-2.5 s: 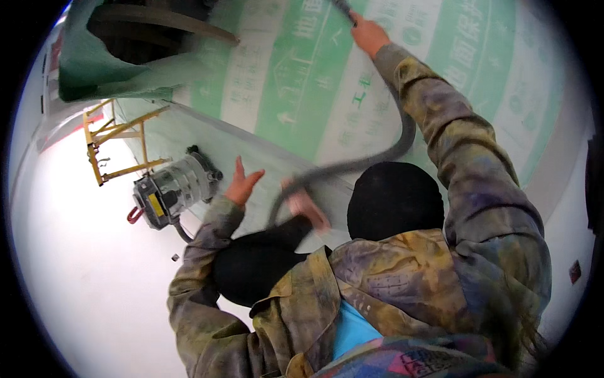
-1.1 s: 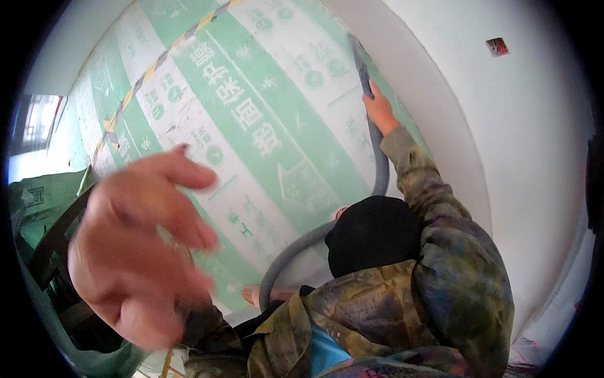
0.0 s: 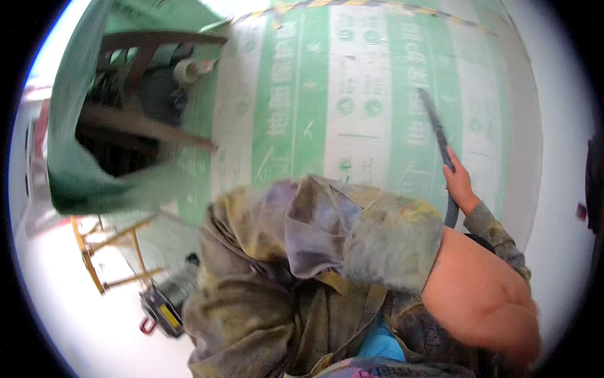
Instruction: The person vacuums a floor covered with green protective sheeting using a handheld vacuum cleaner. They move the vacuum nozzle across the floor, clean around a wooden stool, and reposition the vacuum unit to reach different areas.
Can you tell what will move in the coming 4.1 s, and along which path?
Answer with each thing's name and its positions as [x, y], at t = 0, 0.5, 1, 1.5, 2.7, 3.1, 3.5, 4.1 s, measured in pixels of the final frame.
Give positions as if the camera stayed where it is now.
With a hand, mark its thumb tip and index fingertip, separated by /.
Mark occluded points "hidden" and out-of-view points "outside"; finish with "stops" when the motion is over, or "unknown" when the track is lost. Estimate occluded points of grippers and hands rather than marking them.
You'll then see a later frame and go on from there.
grey vacuum hose with crevice nozzle: [451, 203] [293, 93] [248, 76] [324, 81] [304, 104] [312, 83] [305, 136] [229, 135]
left hand: [494, 337]/[483, 341] [366, 201]/[369, 128] [154, 208]/[143, 104] [209, 142]/[184, 99] [178, 185]/[183, 186] [178, 191]/[171, 186] [205, 147]/[221, 144] [171, 149]/[168, 145]
right hand: [444, 169]/[446, 149] [315, 104]/[302, 94] [260, 83]/[255, 73] [268, 73]/[258, 66] [223, 104]/[213, 103] [254, 109]/[239, 111] [211, 144]/[198, 135] [298, 46]/[269, 36]

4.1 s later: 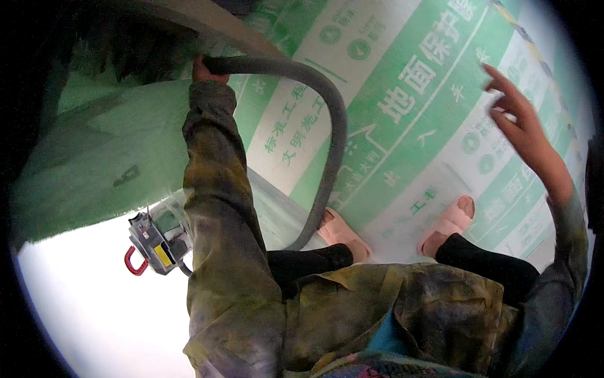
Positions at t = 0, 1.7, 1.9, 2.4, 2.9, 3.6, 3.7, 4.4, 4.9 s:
grey vacuum hose with crevice nozzle: [316, 80] [288, 89] [282, 97] [296, 98] [278, 92] [318, 108] [312, 92] [327, 120] [343, 146]
left hand: [231, 63]/[226, 54] [188, 78]/[191, 81] [186, 94]/[189, 92] [191, 79]/[198, 77] [191, 60]/[195, 62] [224, 64]/[235, 64] [223, 52]/[233, 52] [237, 73]/[248, 72] [250, 100]/[262, 100]
right hand: [498, 118]/[486, 73] [554, 243]/[565, 202] [550, 235]/[558, 195] [548, 225]/[553, 189] [545, 240]/[553, 205] [540, 243]/[546, 203] [540, 241]/[546, 200] [534, 255]/[541, 202] [532, 256]/[540, 207]

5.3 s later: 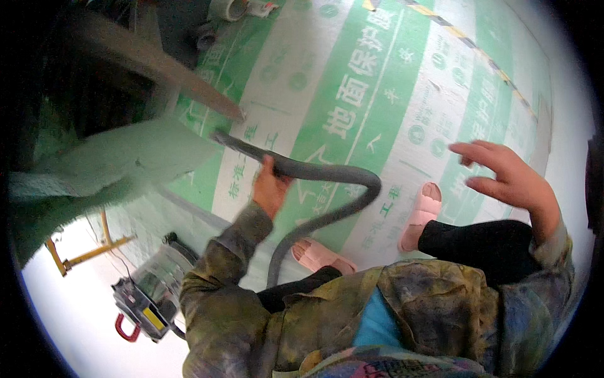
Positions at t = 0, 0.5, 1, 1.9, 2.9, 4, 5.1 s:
grey vacuum hose with crevice nozzle: [344, 175] [414, 158] [352, 111] [326, 117] [361, 136] [454, 183] [455, 181]
left hand: [264, 155]/[278, 155] [380, 137]/[370, 120] [316, 268]/[307, 238] [289, 287]/[289, 257] [302, 301]/[296, 269] [225, 216]/[234, 213] [231, 223]/[237, 216]
right hand: [473, 182]/[453, 146] [386, 111]/[380, 67] [338, 38]/[336, 47] [304, 42]/[304, 53] [313, 60]/[315, 72] [404, 126]/[368, 138] [408, 126]/[372, 140]

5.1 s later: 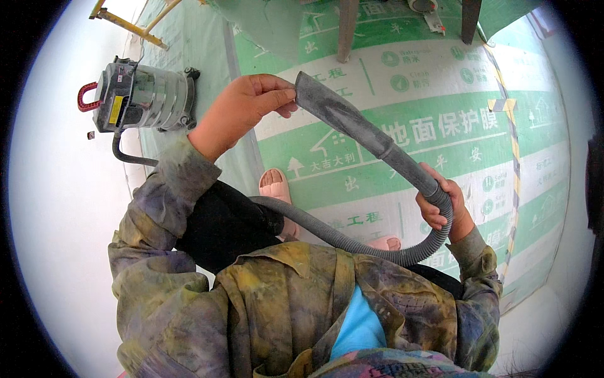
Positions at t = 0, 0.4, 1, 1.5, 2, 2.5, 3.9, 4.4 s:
grey vacuum hose with crevice nozzle: [431, 246] [429, 251] [422, 250] [408, 185] [423, 188] [423, 216] [418, 220] [437, 181]
left hand: [290, 93]/[295, 97] [286, 83]/[298, 79] [256, 65]/[284, 69] [264, 82]/[285, 76] [279, 90]/[291, 79] [349, 5]/outside outside outside
right hand: [443, 180]/[414, 163] [442, 183]/[413, 165] [434, 185]/[402, 166] [406, 122]/[399, 97] [426, 123]/[428, 101] [432, 160]/[435, 136] [424, 161]/[426, 138] [469, 106]/[471, 90]

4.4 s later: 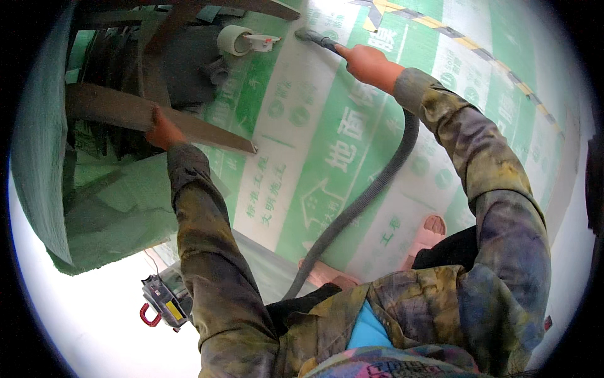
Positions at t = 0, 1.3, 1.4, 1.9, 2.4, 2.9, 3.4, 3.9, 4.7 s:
grey vacuum hose with crevice nozzle: [407, 144] [384, 155] [383, 157] [384, 170] [416, 159] [349, 159] [332, 166] [323, 156] [381, 137]
left hand: [157, 105]/[154, 119] [165, 109]/[152, 131] [184, 116]/[165, 135] [222, 138]/[228, 131] [167, 115]/[146, 132] [160, 104]/[158, 114] [164, 106]/[155, 119] [165, 108]/[158, 122] [167, 108]/[160, 115]
right hand: [353, 61]/[339, 48] [350, 114]/[316, 103] [356, 118]/[321, 111] [376, 133]/[337, 136] [357, 110]/[337, 98] [267, 62]/[261, 54] [253, 59]/[252, 54] [252, 60]/[252, 58] [339, 69]/[325, 58]

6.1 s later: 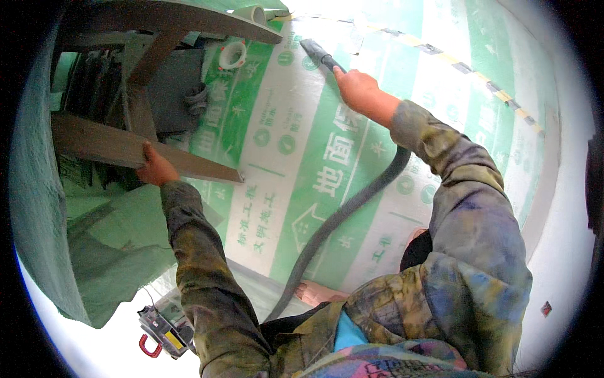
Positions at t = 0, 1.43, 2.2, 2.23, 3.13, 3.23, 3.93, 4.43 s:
grey vacuum hose with crevice nozzle: [396, 167] [466, 217] [439, 186] [434, 182] [472, 204] [476, 207] [484, 212] [468, 229]
left hand: [148, 140]/[143, 157] [146, 136]/[142, 149] [148, 137]/[141, 150] [147, 138]/[142, 150] [146, 137]/[143, 149] [146, 137]/[144, 148] [143, 147]/[136, 140] [135, 154]/[129, 142]
right hand: [347, 75]/[341, 66] [500, 147]/[504, 145] [430, 94]/[427, 83] [424, 87]/[421, 78] [488, 132]/[490, 113] [497, 141]/[500, 124] [527, 156]/[526, 155] [530, 154]/[535, 153]

